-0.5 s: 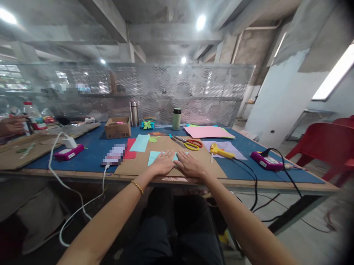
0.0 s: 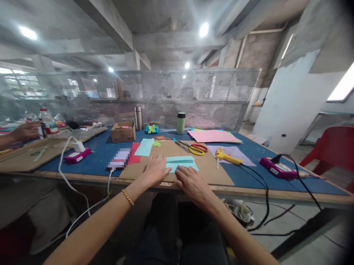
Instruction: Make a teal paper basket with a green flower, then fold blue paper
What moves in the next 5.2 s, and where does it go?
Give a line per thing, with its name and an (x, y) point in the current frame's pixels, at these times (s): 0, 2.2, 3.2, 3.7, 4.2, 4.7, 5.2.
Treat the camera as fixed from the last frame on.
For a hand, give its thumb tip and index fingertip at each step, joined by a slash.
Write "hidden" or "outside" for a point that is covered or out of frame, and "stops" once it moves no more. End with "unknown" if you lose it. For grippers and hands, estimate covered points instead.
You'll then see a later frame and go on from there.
left hand: (170, 167)/(165, 160) (161, 155)/(158, 159) (161, 158)/(165, 157) stops
right hand: (175, 179)/(174, 172) (193, 159)/(197, 165) (195, 164)/(189, 161) stops

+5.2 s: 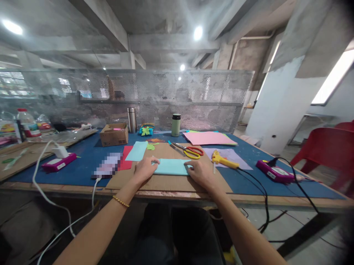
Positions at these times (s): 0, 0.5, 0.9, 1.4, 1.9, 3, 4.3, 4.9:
left hand: (155, 165)/(158, 164) (154, 165)/(157, 164) (153, 164)/(157, 163) (152, 164)/(150, 157) (151, 163)/(148, 159) (150, 164)/(149, 160) (162, 163)/(170, 162) (165, 166)/(177, 163)
right hand: (191, 169)/(184, 165) (190, 167)/(186, 167) (191, 166)/(186, 166) (191, 167)/(186, 166) (191, 167)/(186, 167) (190, 167)/(187, 167) (189, 167)/(180, 165) (186, 171)/(184, 174)

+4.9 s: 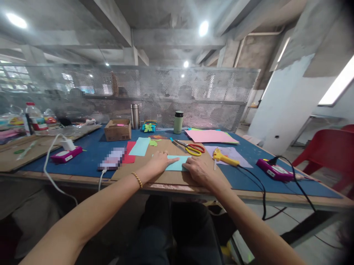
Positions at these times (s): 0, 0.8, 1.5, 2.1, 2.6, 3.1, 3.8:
left hand: (167, 161)/(178, 159) (166, 161)/(178, 158) (152, 158)/(160, 149) (152, 164)/(160, 164) (157, 168)/(160, 172) (162, 172)/(164, 176) (162, 168)/(172, 169)
right hand: (187, 167)/(185, 170) (185, 160)/(180, 162) (181, 165)/(179, 164) stops

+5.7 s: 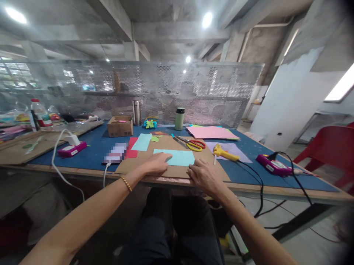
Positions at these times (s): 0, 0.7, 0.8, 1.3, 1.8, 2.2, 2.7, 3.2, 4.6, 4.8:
right hand: (190, 169)/(192, 174) (190, 169)/(192, 175) (190, 169)/(192, 175) (190, 169)/(192, 175) (188, 169)/(191, 175) (198, 168)/(204, 174) (180, 176)/(181, 163) (192, 167)/(189, 169) (189, 162)/(189, 166) (189, 161)/(190, 165)

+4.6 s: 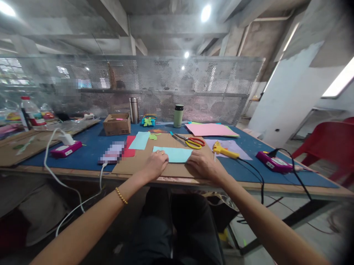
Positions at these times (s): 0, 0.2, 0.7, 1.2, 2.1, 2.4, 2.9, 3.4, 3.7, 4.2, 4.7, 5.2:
left hand: (167, 161)/(167, 164) (159, 159)/(159, 162) (159, 157)/(158, 161) (161, 158)/(157, 161) (162, 157)/(158, 159) (162, 158)/(158, 160) (162, 158)/(159, 158) (170, 159)/(182, 157) (170, 162)/(184, 161) (171, 163)/(185, 162) (164, 160)/(176, 158) (165, 163)/(177, 160)
right hand: (188, 160)/(188, 165) (188, 160)/(189, 163) (188, 159)/(187, 162) (187, 160)/(187, 162) (188, 161)/(189, 162) (189, 161)/(189, 162) (189, 161)/(189, 161) (189, 161)/(189, 162) (190, 160)/(190, 162) (191, 167)/(190, 166) (185, 170)/(183, 162) (185, 170)/(184, 165)

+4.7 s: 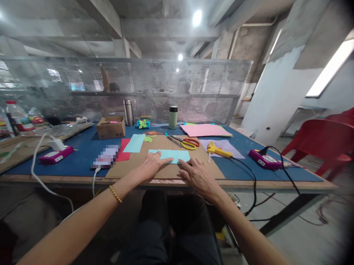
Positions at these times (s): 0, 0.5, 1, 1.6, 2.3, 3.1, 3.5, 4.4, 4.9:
left hand: (159, 162)/(171, 159) (160, 164)/(172, 161) (159, 165)/(171, 162) (157, 166)/(171, 162) (158, 159)/(157, 162) (158, 161)/(155, 164) (154, 161)/(148, 163) (153, 161)/(146, 163) (146, 158)/(144, 160)
right hand: (180, 171)/(178, 163) (180, 171)/(179, 166) (180, 171)/(180, 168) (174, 169)/(171, 164) stops

